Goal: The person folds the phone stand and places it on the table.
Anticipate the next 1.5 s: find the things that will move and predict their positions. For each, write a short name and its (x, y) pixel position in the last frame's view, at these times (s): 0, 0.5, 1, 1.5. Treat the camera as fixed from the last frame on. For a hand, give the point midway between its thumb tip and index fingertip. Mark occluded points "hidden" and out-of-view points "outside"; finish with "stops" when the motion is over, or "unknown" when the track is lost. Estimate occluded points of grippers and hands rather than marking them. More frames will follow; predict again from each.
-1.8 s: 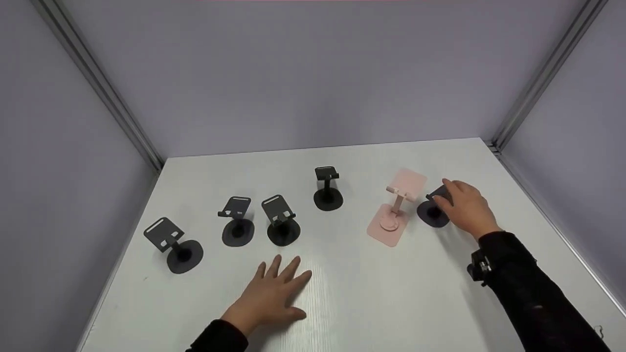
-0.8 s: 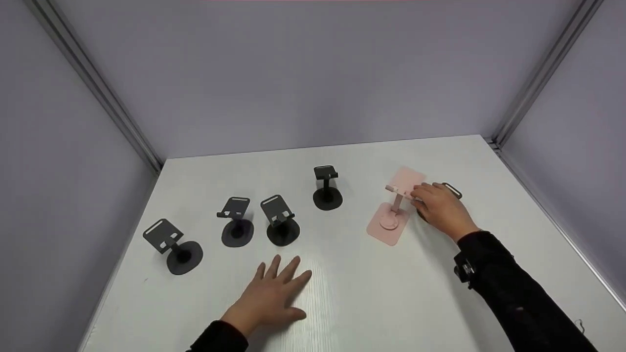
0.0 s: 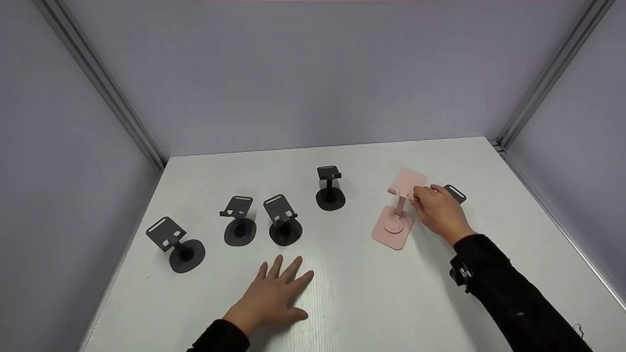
pink phone stand: (400, 207) (397, 205) (389, 202) (367, 202)
left hand: (308, 294) (308, 293) (309, 278) (325, 239)
right hand: (413, 200) (409, 195) (404, 194) (385, 198)

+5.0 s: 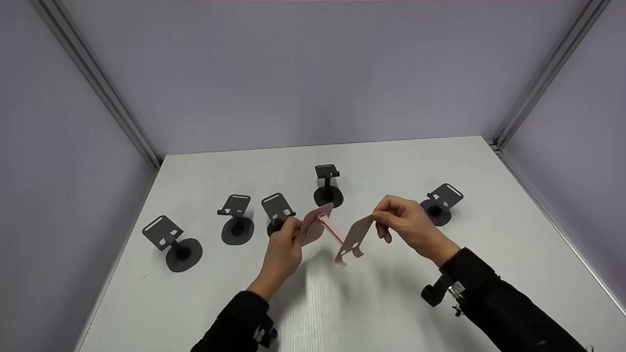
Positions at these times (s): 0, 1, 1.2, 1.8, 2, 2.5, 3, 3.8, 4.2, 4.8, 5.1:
pink phone stand: (336, 234) (341, 242) (344, 244) (347, 248) (348, 251) (347, 252) (345, 252) (332, 241) stops
left hand: (304, 231) (308, 236) (309, 237) (312, 241) (315, 240) (316, 240) (314, 241) (300, 231) stops
right hand: (372, 219) (363, 222) (360, 223) (352, 229) (351, 233) (352, 235) (351, 236) (354, 249) stops

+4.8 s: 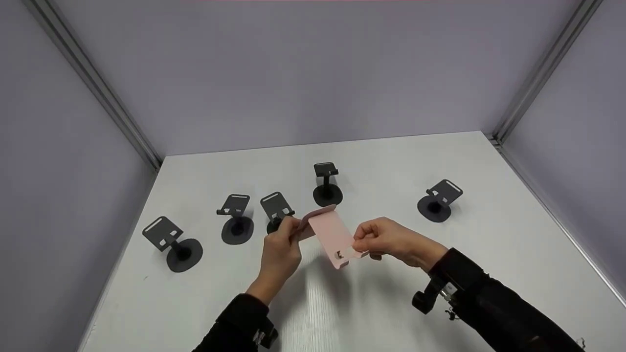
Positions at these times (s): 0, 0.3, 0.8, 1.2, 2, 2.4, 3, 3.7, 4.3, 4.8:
pink phone stand: (330, 236) (330, 235) (332, 236) (332, 236) (334, 235) (334, 235) (336, 240) (359, 243) (395, 262) (406, 269)
left hand: (298, 230) (299, 229) (308, 231) (310, 232) (319, 236) (318, 235) (321, 238) (315, 245) (280, 270) (277, 274)
right hand: (354, 249) (354, 248) (353, 251) (353, 251) (351, 249) (350, 250) (352, 243) (373, 242) (409, 257) (419, 263)

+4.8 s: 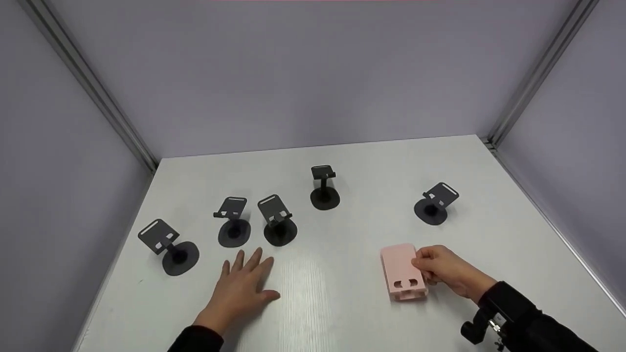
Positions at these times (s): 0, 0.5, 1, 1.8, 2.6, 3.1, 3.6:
right hand: (416, 265) (416, 269) (417, 270) (416, 256) (374, 212) (351, 196) (341, 190)

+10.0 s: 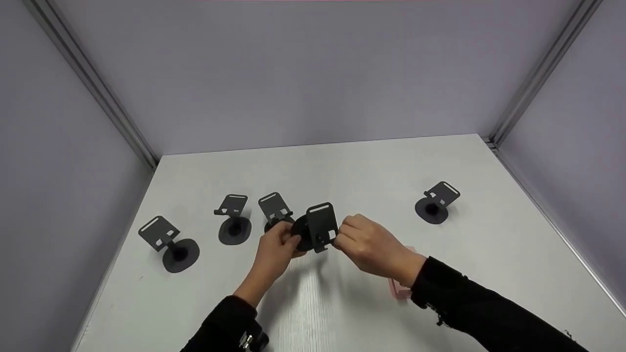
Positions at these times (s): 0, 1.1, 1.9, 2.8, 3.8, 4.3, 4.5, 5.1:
black phone stand with round base: (316, 229) (315, 243) (320, 247) (320, 248) (321, 249) (323, 249) (325, 251) (325, 254)

